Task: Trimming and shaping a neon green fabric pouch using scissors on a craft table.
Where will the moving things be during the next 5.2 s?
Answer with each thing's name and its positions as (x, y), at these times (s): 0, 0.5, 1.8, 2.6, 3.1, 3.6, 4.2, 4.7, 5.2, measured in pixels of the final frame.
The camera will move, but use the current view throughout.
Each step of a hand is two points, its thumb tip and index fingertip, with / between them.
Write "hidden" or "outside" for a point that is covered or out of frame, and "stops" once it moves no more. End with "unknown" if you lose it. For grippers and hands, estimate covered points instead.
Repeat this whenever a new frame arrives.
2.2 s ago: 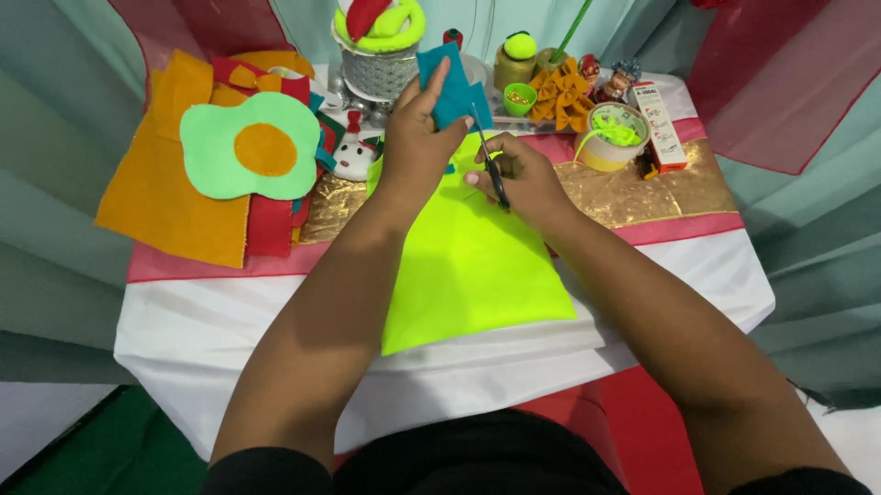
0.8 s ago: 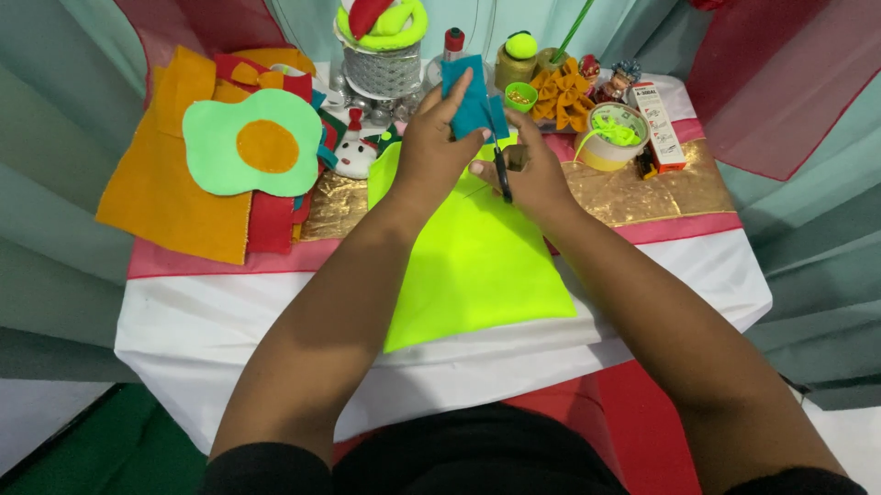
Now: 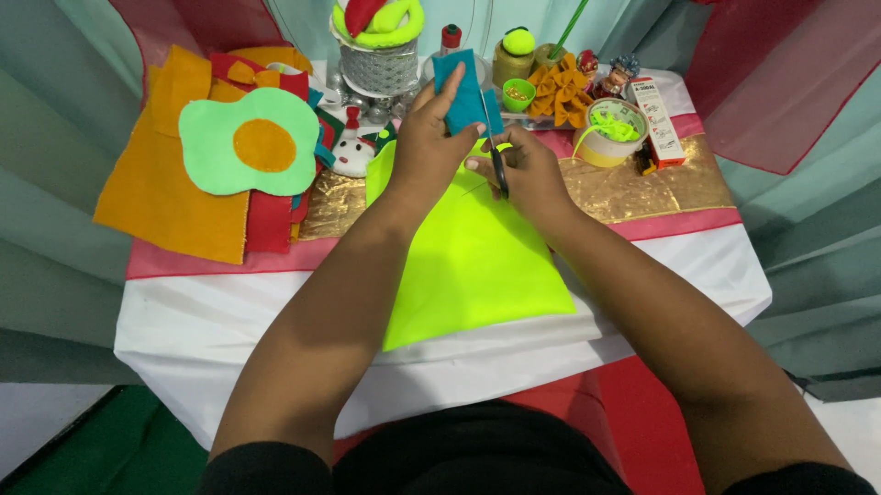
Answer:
black-handled scissors: (494, 150) (497, 149) (500, 147) (515, 139) (508, 143) (494, 154) stops
teal felt piece: (461, 92) (467, 97) (446, 102) (467, 137) (467, 147) (444, 106) (461, 118) stops
left hand: (480, 125)/(459, 64) (483, 129)/(465, 68) (440, 106)/(436, 60) (470, 121)/(475, 99) (464, 118)/(479, 107) (452, 110)/(440, 59) (473, 127)/(462, 71) stops
right hand: (467, 162)/(485, 153) (470, 158)/(484, 134) (473, 156)/(484, 145) (489, 154)/(501, 135) (483, 159)/(495, 140) (466, 159)/(479, 158) (467, 166)/(479, 166) stops

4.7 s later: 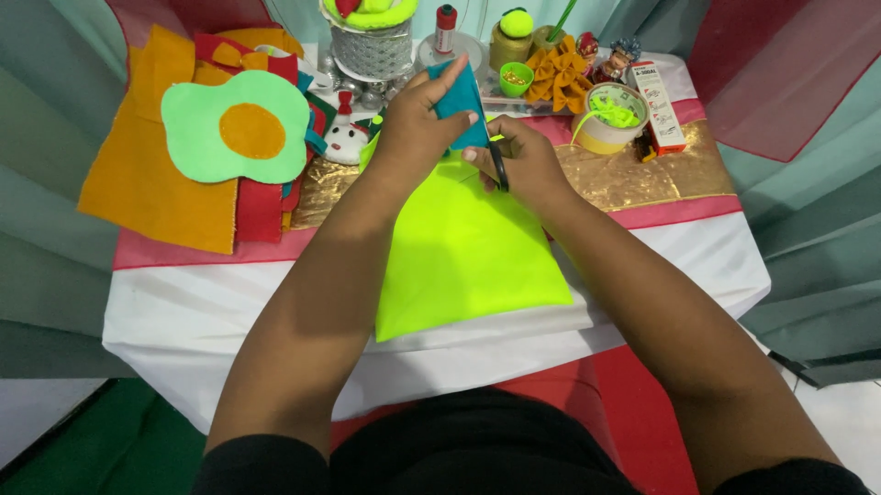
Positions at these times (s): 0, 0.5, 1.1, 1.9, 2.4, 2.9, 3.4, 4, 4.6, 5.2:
teal felt piece: (460, 103) (458, 102) (459, 103) (435, 80) (435, 76) (446, 83) stops
left hand: (473, 113)/(464, 53) (473, 111)/(463, 53) (472, 112)/(463, 52) (436, 87)/(437, 33) (443, 93)/(422, 27) (454, 100)/(439, 35) (453, 101)/(438, 33) (451, 99)/(436, 33) (461, 105)/(450, 36) (460, 106)/(447, 36)

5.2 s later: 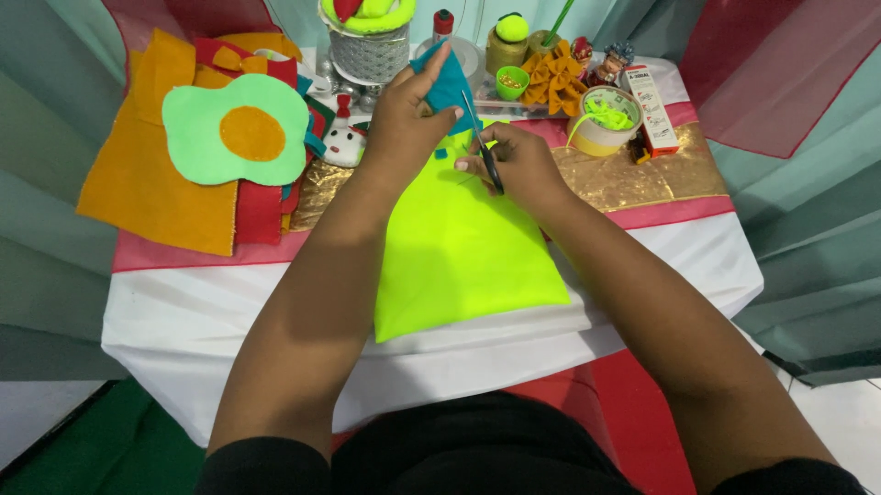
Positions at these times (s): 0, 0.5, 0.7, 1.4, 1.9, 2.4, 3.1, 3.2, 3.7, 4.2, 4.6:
teal felt piece: (446, 87) (461, 100) (459, 97) (465, 102) (467, 102) (470, 104) (460, 125) (463, 128) (468, 137) (462, 130) (463, 131)
left hand: (457, 109)/(444, 40) (468, 118)/(459, 50) (466, 118)/(456, 49) (476, 127)/(467, 58) (476, 130)/(464, 52) (480, 136)/(471, 59) (463, 111)/(458, 73) (467, 114)/(462, 71) (466, 106)/(464, 69) (459, 99)/(443, 55) (459, 100)/(444, 58)
right hand: (455, 162)/(473, 156) (460, 153)/(481, 130) (460, 155)/(486, 134) (464, 151)/(484, 124) (461, 153)/(484, 126) (462, 151)/(485, 111) (459, 166)/(473, 110) (460, 160)/(478, 107) (465, 156)/(479, 108) (460, 161)/(476, 111) (462, 160)/(477, 118)

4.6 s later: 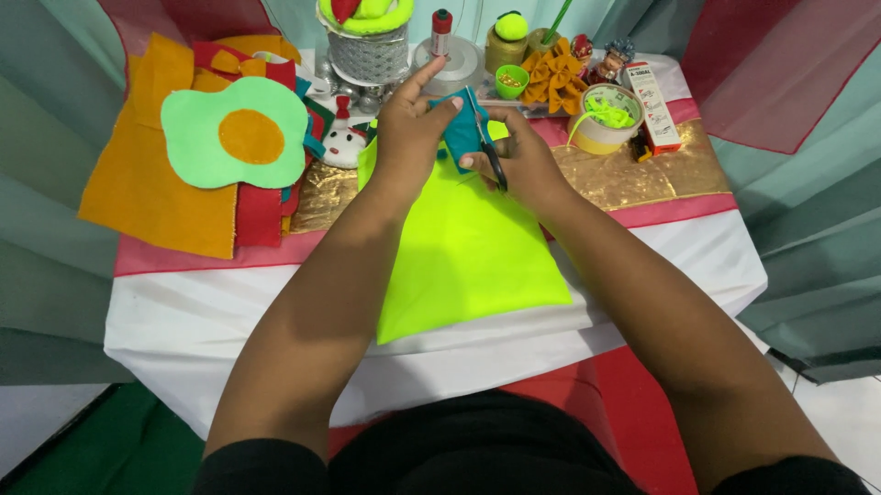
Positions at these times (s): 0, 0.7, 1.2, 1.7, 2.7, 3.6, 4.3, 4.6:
black-handled scissors: (487, 147) (486, 147) (506, 132) (550, 115) (490, 166) (515, 131) (539, 114) (540, 112)
teal felt piece: (463, 131) (463, 129) (463, 130) (518, 135) (550, 144) stops
long thin teal felt strip: hidden hidden (515, 93) (559, 66) (474, 128) (460, 117) (473, 111) (476, 111)
left hand: (458, 100)/(443, 58) (457, 98)/(442, 59) (455, 97)/(441, 57) (477, 108)/(473, 75) (463, 95)/(484, 102) (441, 81)/(455, 81) (439, 87)/(449, 88) (439, 85)/(440, 95)
right hand: (462, 160)/(477, 118) (457, 159)/(478, 147) (473, 141)/(498, 126) (527, 122)/(540, 90) (469, 183)/(476, 148) (483, 141)/(498, 123) (506, 121)/(524, 109) (512, 123)/(526, 108)

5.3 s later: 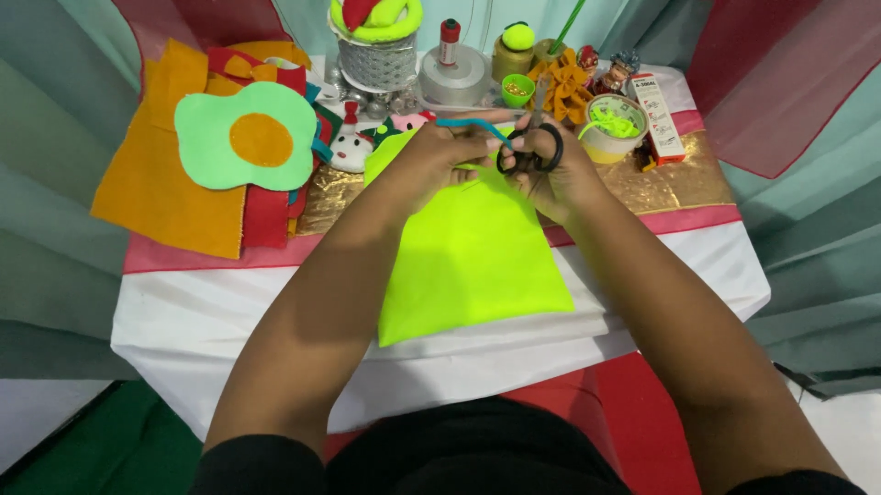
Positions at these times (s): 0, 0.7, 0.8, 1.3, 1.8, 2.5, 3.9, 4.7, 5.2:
black-handled scissors: (531, 133) (528, 137) (527, 138) (524, 142) (507, 156) (493, 168) stops
long thin teal felt strip: (476, 125) (486, 118) (484, 120) (481, 118) (464, 98) (462, 99) (462, 99) (468, 102) (474, 106)
left hand: (495, 147)/(504, 120) (485, 124)/(478, 97) (485, 121)/(468, 75) (484, 133)/(485, 89) (469, 125)/(461, 60) (470, 124)/(453, 60) (469, 125)/(454, 61) (476, 128)/(466, 63) (480, 134)/(470, 68)
right hand: (513, 143)/(519, 125) (499, 151)/(513, 130) (500, 148)/(513, 134) (499, 150)/(511, 136) (477, 158)/(496, 144) (463, 178)/(481, 171) (462, 179)/(483, 176) (465, 174)/(487, 167) (468, 173)/(492, 160)

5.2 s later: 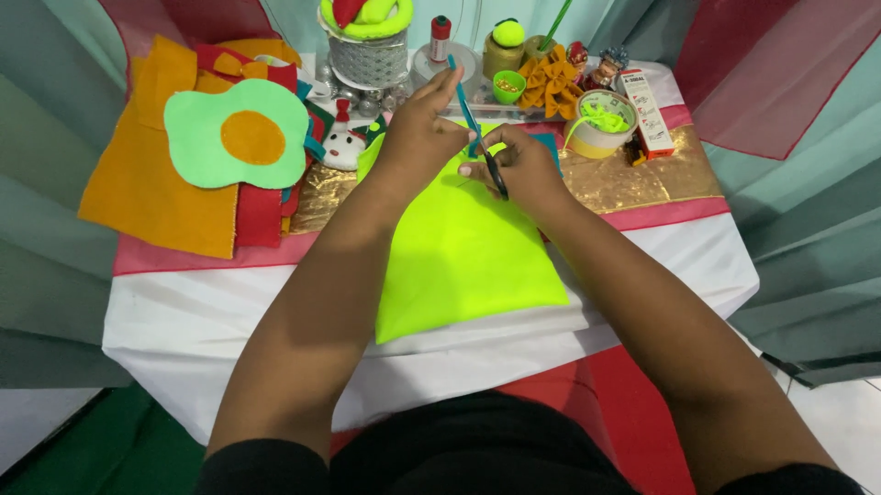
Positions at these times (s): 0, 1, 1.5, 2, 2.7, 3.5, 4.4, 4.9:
left hand: (471, 130)/(460, 65) (456, 110)/(424, 49) (457, 112)/(424, 48) (464, 121)/(467, 84) (467, 126)/(468, 81) (470, 127)/(469, 79) (471, 125)/(467, 75) (478, 131)/(474, 74)

